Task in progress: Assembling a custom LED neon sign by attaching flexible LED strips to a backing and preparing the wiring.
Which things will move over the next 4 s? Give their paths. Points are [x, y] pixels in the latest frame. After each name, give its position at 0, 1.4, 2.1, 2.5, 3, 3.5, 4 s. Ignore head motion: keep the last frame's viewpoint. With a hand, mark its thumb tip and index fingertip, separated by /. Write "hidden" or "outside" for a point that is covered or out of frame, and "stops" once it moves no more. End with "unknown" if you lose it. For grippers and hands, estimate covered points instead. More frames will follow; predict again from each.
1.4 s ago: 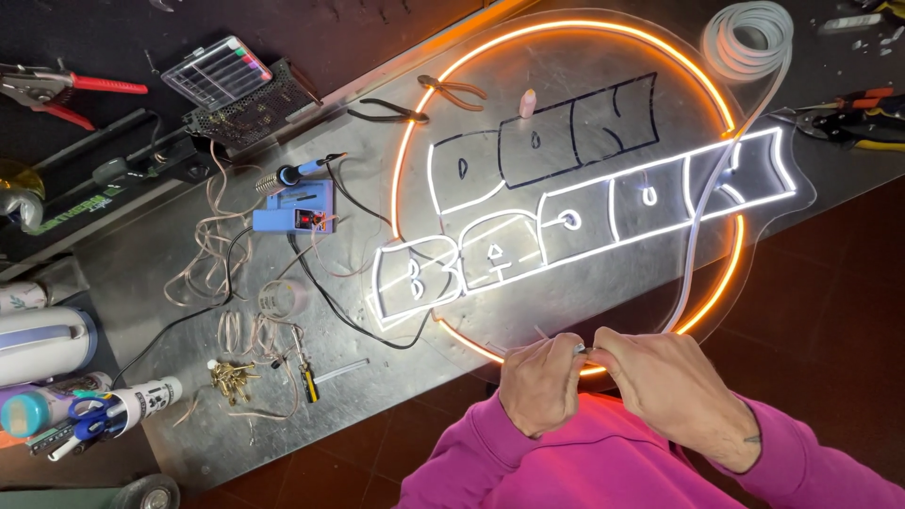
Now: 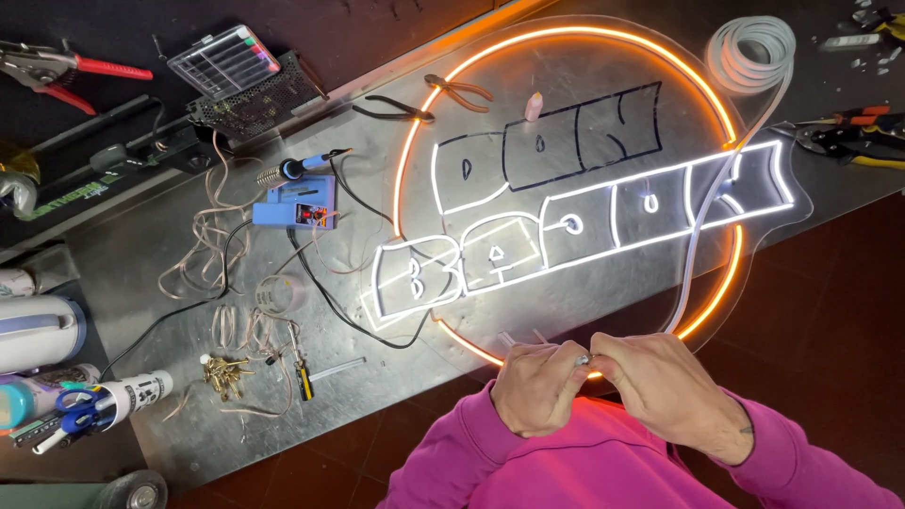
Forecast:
long coiled white LED strip: [693, 247] [694, 248] [711, 244] [711, 244] [712, 244] [724, 246] [715, 246]
slim metal craft knife: hidden hidden [667, 348] [653, 349] [617, 348] [609, 349] [621, 357]
left hand: [586, 363]/[581, 369] [586, 381]/[593, 387] [614, 375]/[605, 379] [619, 375]/[602, 370] [621, 402]/[633, 377] [611, 364]/[604, 349] [606, 363]/[598, 352]
right hand: [592, 364]/[620, 375] [604, 374]/[628, 384] [625, 371]/[625, 365] [621, 366]/[621, 371] [622, 393]/[627, 381] [622, 349]/[600, 363] [642, 365]/[619, 356]

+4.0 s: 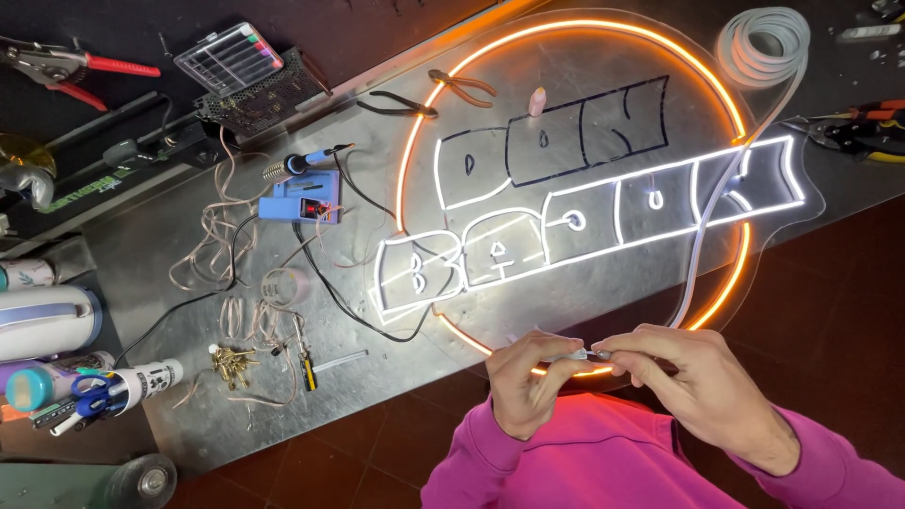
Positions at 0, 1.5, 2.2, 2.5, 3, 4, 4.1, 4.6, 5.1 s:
long coiled white LED strip: [699, 245] [699, 246] [705, 245] [685, 250] [688, 266] stops
short white LED strip piece: hidden hidden hidden [420, 437] [446, 435] [411, 391] [414, 388] [469, 348] [440, 365]
slim metal craft knife: [602, 355] [593, 368] [600, 360] [526, 384] [465, 401] [392, 375] [394, 374] [393, 397] [392, 380]
left hand: [587, 361]/[578, 349] [588, 377]/[583, 363] [547, 379]/[545, 365] [492, 400]/[482, 390] [451, 425]/[442, 436] [418, 377]/[403, 358] [422, 371]/[407, 351] [451, 384]/[430, 360] [390, 389]/[379, 369]
right hand: [622, 364]/[600, 354] [610, 387]/[589, 364] [567, 377]/[581, 387] [500, 397]/[515, 404] [444, 426]/[465, 423] [418, 378]/[406, 362] [445, 382]/[443, 385] [472, 376]/[473, 369] [452, 389]/[446, 375]

